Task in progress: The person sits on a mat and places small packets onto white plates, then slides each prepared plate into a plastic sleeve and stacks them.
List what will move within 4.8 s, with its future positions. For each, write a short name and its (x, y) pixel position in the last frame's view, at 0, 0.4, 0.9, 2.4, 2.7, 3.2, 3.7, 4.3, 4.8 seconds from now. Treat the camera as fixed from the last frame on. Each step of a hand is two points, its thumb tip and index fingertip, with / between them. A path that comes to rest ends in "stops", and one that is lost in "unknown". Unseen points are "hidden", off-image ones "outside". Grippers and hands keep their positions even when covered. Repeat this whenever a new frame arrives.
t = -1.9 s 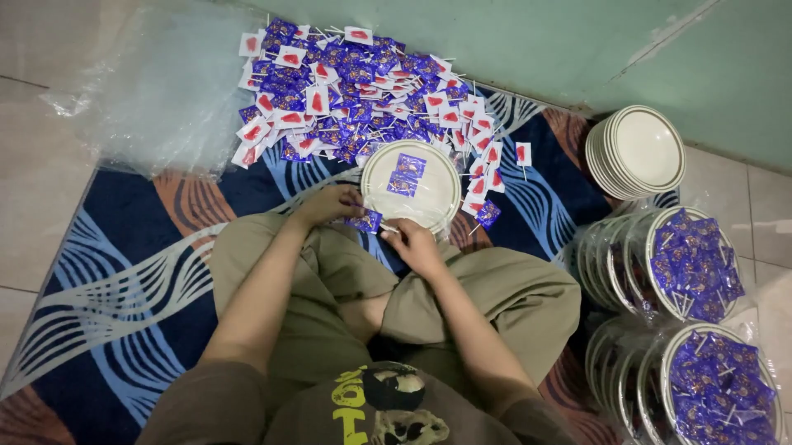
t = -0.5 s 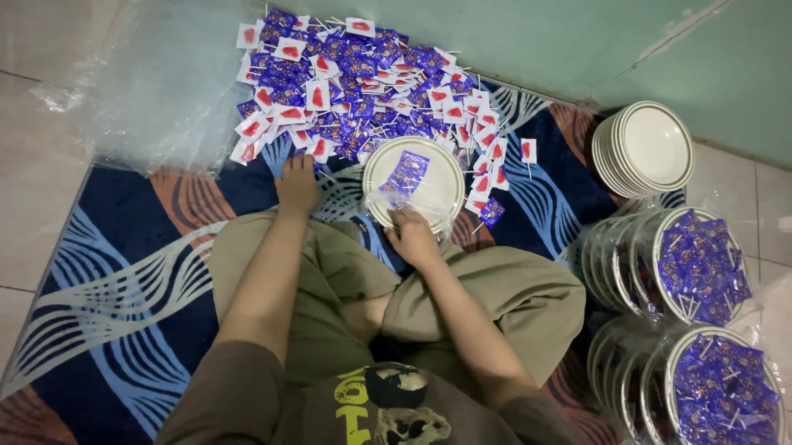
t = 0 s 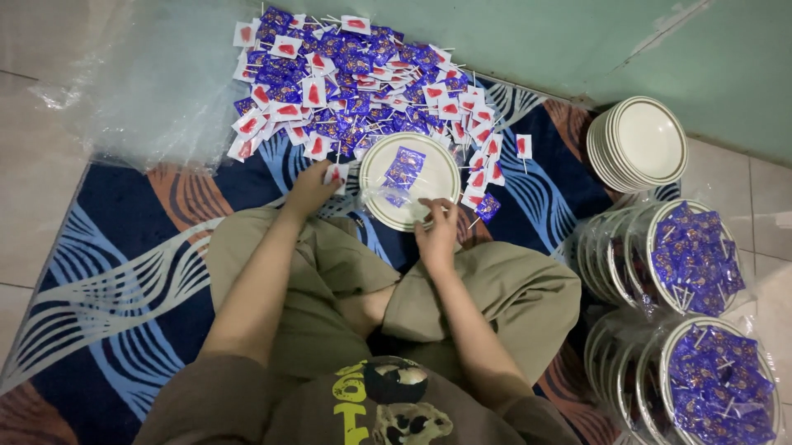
wrapped lollipop packet: (335, 177) (355, 195) (369, 214) (387, 187) (387, 187) hidden hidden hidden hidden
wrapped lollipop packet: (317, 146) (317, 146) (317, 146) (320, 171) (333, 165) (372, 203) (405, 232) (387, 207) (382, 200)
wrapped lollipop packet: hidden hidden hidden (299, 132) (299, 132) (299, 132) (299, 132) (295, 139) (312, 165)
left hand: (341, 182)/(338, 170) (357, 207)/(359, 187) (361, 223)/(365, 201) (325, 174)/(315, 163) (332, 172)/(322, 153) (368, 202)/(369, 185) (296, 166)/(285, 150) (305, 161)/(306, 162) (319, 170)/(318, 165)
right hand: (419, 223)/(422, 200) (437, 223)/(437, 223) (394, 224)/(387, 218) (404, 234)/(399, 212) (397, 236)/(395, 217) (399, 213)/(398, 209) (434, 232)/(432, 233) (412, 235)/(407, 218) (406, 237)/(396, 220)

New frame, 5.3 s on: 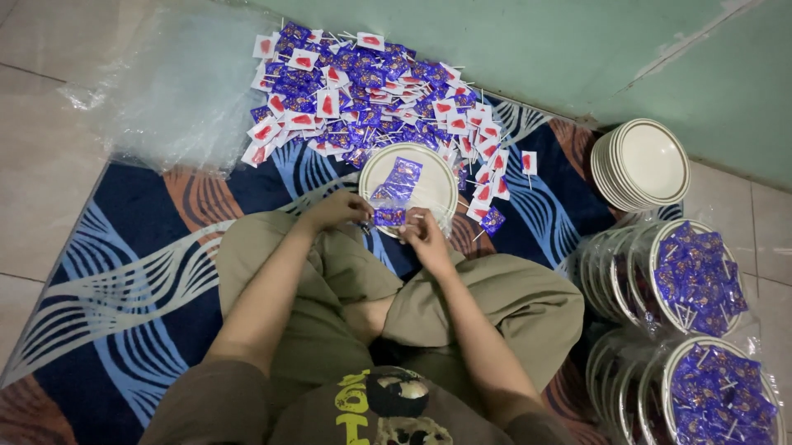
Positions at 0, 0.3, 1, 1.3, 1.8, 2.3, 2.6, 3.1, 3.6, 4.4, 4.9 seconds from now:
wrapped lollipop packet: (389, 216) (400, 230) (422, 210) (422, 204) (424, 205) (424, 205) hidden hidden hidden hidden hidden
wrapped lollipop packet: hidden hidden hidden (326, 162) (379, 205) (406, 234) (414, 212) (424, 186) (424, 186) (424, 186) hidden
wrapped lollipop packet: hidden hidden hidden hidden hidden hidden hidden (331, 129) (370, 176) (417, 219) (415, 204)
left hand: (370, 218)/(374, 213) (359, 194)/(357, 193) (347, 181)/(348, 160) (334, 179)/(331, 169) (378, 213)/(386, 203) (371, 195)/(374, 184) (349, 180)/(349, 167) (335, 145)/(338, 145) (371, 180)/(375, 173) (356, 180)/(352, 172) (346, 180)/(342, 157)
right hand: (402, 230)/(408, 212) (413, 238)/(410, 231) (392, 235)/(406, 218) (391, 234)/(402, 214) (421, 220)/(413, 212) (410, 252)/(426, 233) (413, 231)/(410, 227) (415, 220)/(408, 223) (420, 211)/(416, 208) (409, 241)/(421, 218) (385, 245)/(405, 217)

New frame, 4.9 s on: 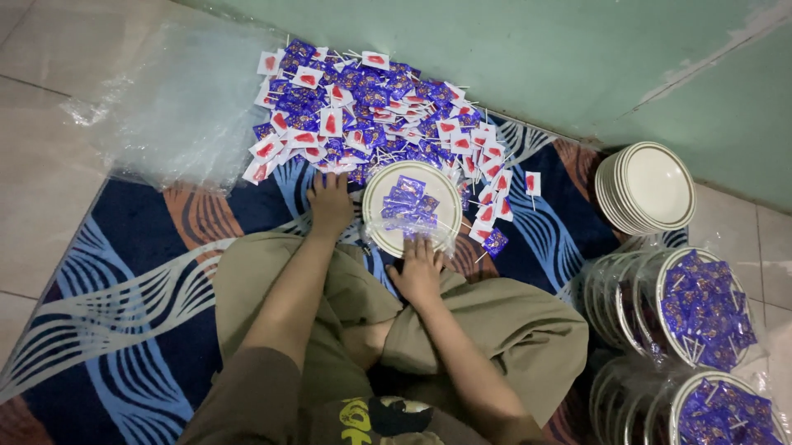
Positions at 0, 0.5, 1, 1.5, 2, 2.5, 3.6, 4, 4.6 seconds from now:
wrapped lollipop packet: (332, 177) (334, 186) (382, 229) (407, 254) (408, 235) (407, 234) hidden hidden hidden
wrapped lollipop packet: hidden hidden hidden hidden hidden (341, 190) (380, 216) (388, 239) (404, 248)
left hand: (348, 200)/(345, 177) (345, 198)/(324, 173) (385, 239)/(383, 221) (355, 206)/(353, 203) (358, 210)/(363, 178) (337, 195)/(340, 191) (375, 217)/(371, 202) (384, 240)/(382, 223) (358, 203)/(360, 202)
right hand: (387, 270)/(408, 240) (390, 265)/(413, 238) (421, 248)/(421, 222) (431, 266)/(430, 262) (426, 256)/(427, 237) (415, 264)/(414, 247) (417, 247)/(419, 238) (400, 255)/(401, 248) (422, 258)/(420, 260)

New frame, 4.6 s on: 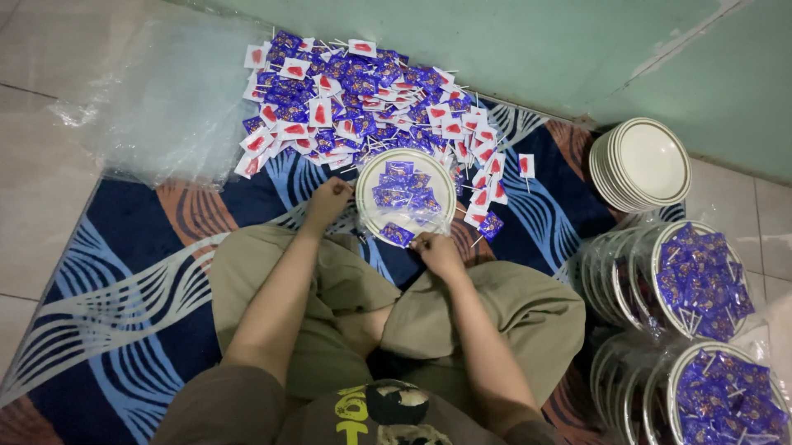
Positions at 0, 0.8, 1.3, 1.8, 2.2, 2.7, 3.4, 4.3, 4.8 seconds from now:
wrapped lollipop packet: (396, 234) (394, 213) (393, 217) hidden hidden hidden hidden hidden hidden
wrapped lollipop packet: hidden (356, 133) (326, 163) (392, 224) (414, 228) (407, 225) hidden hidden hidden
wrapped lollipop packet: hidden hidden (301, 151) (301, 151) (301, 151) (305, 165) (315, 169) (393, 237) (412, 218)
left hand: (348, 190)/(350, 190) (372, 158)/(374, 135) (339, 170)/(338, 163) (376, 232)/(380, 223) (331, 186)/(327, 179) (312, 178)/(301, 167) (317, 182)/(316, 178) (364, 211)/(364, 210) (330, 176)/(326, 145)
right hand: (414, 243)/(413, 245) (404, 230)/(404, 225) (409, 233)/(406, 230) (402, 230)/(402, 220) (418, 234)/(421, 228) (406, 248)/(411, 226) (404, 250)/(412, 230) (407, 235)/(401, 232) (424, 230)/(422, 227)

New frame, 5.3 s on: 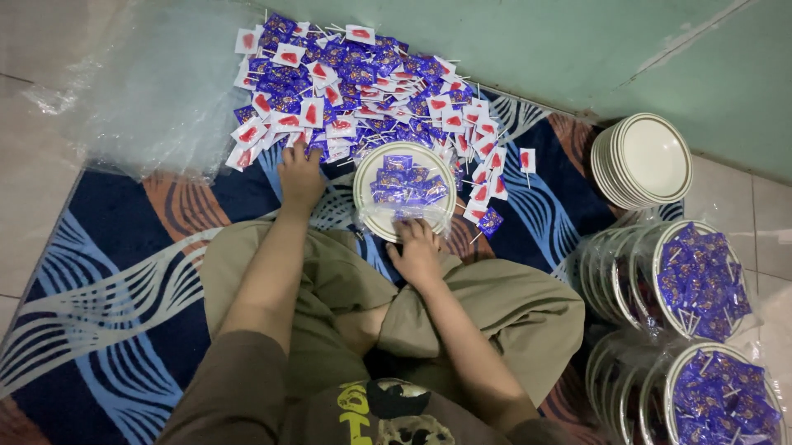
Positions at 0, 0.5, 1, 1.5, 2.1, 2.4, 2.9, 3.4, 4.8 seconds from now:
wrapped lollipop packet: (318, 151) (321, 177) (364, 205) (371, 231) (402, 218) hidden hidden hidden hidden
wrapped lollipop packet: (297, 141) (297, 141) (297, 141) (297, 141) (298, 167) (297, 166) (359, 203) (362, 240) (387, 209)
left hand: (314, 167)/(318, 152) (315, 173)/(313, 167) (364, 213)/(362, 212) (355, 210)/(357, 209) (311, 183)/(305, 174) (310, 176)/(305, 176) (353, 199)/(351, 194) (363, 229)/(354, 227) (337, 178)/(343, 167)
right hand: (388, 248)/(396, 225) (386, 246)/(390, 226) (411, 231)/(408, 211) (400, 243)/(399, 241) (416, 232)/(414, 231) (400, 232)/(399, 225) (405, 224)/(407, 215) (384, 251)/(383, 247) (410, 226)/(405, 233)

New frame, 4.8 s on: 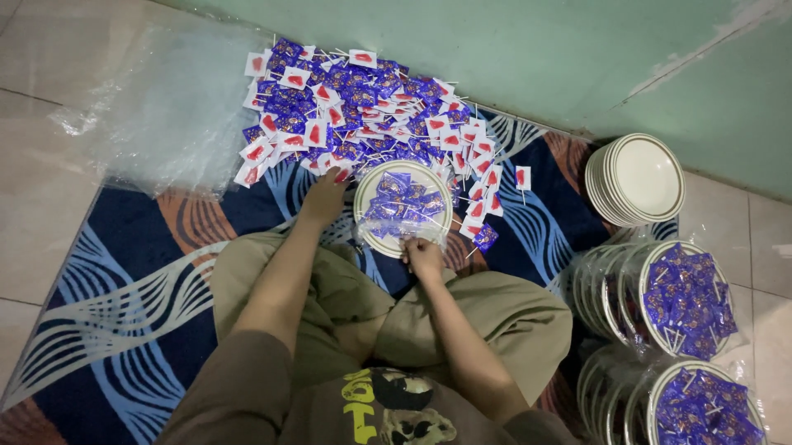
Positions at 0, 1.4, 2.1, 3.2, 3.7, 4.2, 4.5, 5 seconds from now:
wrapped lollipop packet: (339, 174) (393, 250) (407, 230) hidden hidden hidden hidden hidden
bunch of lollipop packets: hidden hidden (351, 121) (333, 103) (330, 133) (316, 194) (313, 206) (321, 210)
wrapped lollipop packet: hidden hidden hidden hidden hidden hidden (331, 178) (419, 199)
left hand: (340, 195)/(346, 185) (341, 210)/(342, 209) (337, 198)/(335, 193) (315, 150)/(318, 93) (305, 141)/(315, 122) (310, 224)/(296, 184) (306, 203)/(300, 195) (307, 192)/(308, 196)
right hand: (409, 242)/(404, 248) (410, 268)/(407, 268) (413, 249)/(411, 256) (360, 133)/(356, 74) (360, 148)/(338, 115) (334, 214)/(312, 174) (329, 185)/(323, 166) (434, 197)/(435, 191)

